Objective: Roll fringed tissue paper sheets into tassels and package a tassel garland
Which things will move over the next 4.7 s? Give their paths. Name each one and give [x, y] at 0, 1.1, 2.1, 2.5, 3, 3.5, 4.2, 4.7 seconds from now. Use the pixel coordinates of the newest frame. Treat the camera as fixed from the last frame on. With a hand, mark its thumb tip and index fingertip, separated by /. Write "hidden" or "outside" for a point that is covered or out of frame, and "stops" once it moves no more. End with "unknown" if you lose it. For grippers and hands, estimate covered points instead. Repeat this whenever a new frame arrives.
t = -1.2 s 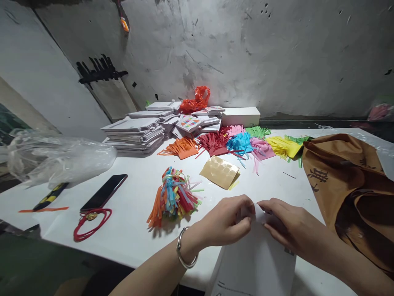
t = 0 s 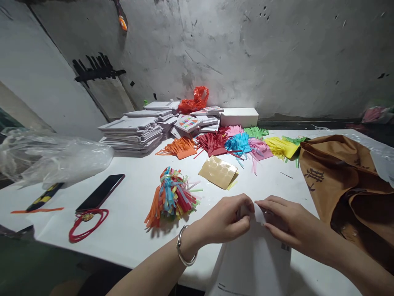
white printed garland box: [254, 259] [254, 262] [258, 265] [260, 262] [258, 263] [257, 274] outside [162, 243]
left hand: [245, 221]/[253, 217] [246, 221]/[257, 217] [247, 230]/[260, 225] [243, 229]/[259, 224] [257, 213]/[257, 211] [243, 224]/[246, 222] [206, 248]/[218, 224] [167, 191]/[164, 204]
right hand: [268, 223]/[252, 209] [270, 219]/[260, 214] [275, 229]/[272, 221] [266, 235]/[273, 230] [263, 235]/[288, 238] [278, 243]/[282, 258] [277, 267]/[290, 290] [218, 221]/[216, 221]

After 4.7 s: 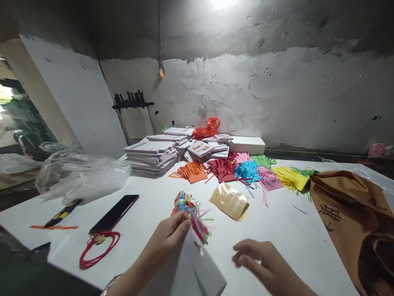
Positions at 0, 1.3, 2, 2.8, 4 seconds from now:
white printed garland box: [188, 271] [184, 224] [183, 222] [214, 241] outside
glossy tan sticker sheet: [230, 201] [241, 226] [243, 229] [239, 216] [239, 216]
left hand: [194, 216]/[188, 229] [230, 206]/[234, 209] [231, 209]/[235, 212] [247, 184]/[243, 192] [282, 247]/[265, 261]
right hand: [240, 252]/[236, 254] [250, 203]/[245, 206] [251, 206]/[249, 209] [253, 224]/[261, 201] [303, 278]/[304, 285]

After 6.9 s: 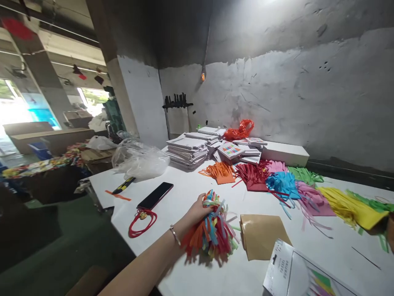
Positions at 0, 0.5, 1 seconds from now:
white printed garland box: [308, 280] [308, 280] [310, 287]
multicolored tassel bundle: [211, 230] [298, 294] hidden

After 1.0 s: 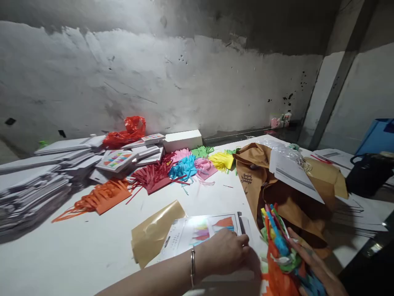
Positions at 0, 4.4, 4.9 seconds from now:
white printed garland box: [206, 238] hidden [195, 257]
multicolored tassel bundle: [286, 259] hidden [166, 255]

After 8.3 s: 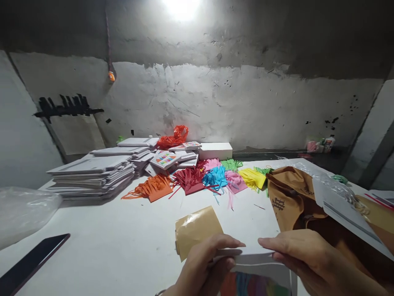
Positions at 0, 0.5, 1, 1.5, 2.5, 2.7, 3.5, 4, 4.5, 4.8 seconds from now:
white printed garland box: [259, 278] [249, 284] [248, 282] [232, 274] [253, 281] [256, 282] [251, 252] [207, 272] [141, 265] [150, 258]
left hand: [228, 259]/[239, 247] [245, 281]/[231, 226] [239, 258]/[228, 215] [229, 265]/[215, 220] [270, 255]/[281, 254] [261, 253]/[270, 247] [193, 228]/[194, 209] [197, 243]/[207, 237] [151, 229]/[158, 231] [154, 236]/[162, 229]

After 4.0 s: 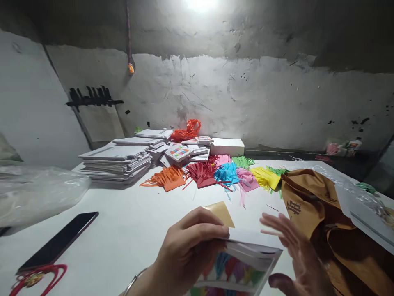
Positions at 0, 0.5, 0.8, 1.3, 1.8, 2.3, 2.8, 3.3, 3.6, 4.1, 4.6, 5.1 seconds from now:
white printed garland box: [237, 270] [169, 251] [174, 245] [147, 239] [153, 262] [170, 257] [173, 256] [172, 257] [172, 257] [173, 246] [193, 246] [213, 254]
glossy tan sticker sheet: [214, 220] [214, 220] [214, 220] [214, 220] [210, 228] [214, 231] [214, 233] [215, 234] [215, 233] [202, 209] hidden hidden
left hand: [223, 238]/[235, 235] [177, 219]/[182, 221] [178, 225]/[184, 219] [155, 205]/[159, 210] [186, 215]/[185, 219] [199, 218]/[200, 221] [200, 218]/[199, 225] [199, 220]/[201, 225] [199, 220]/[200, 226] [194, 200]/[196, 200] [200, 220]/[206, 219] [211, 233]/[218, 224]
right hand: [268, 279]/[267, 226] [199, 239]/[190, 221] [199, 234]/[190, 219] [213, 210]/[207, 202] [209, 214]/[207, 204] [206, 215]/[206, 216] [205, 213]/[203, 216] [207, 213]/[204, 217] [207, 213]/[205, 218] [202, 218]/[207, 200] [230, 221]/[231, 205] [253, 232]/[253, 231]

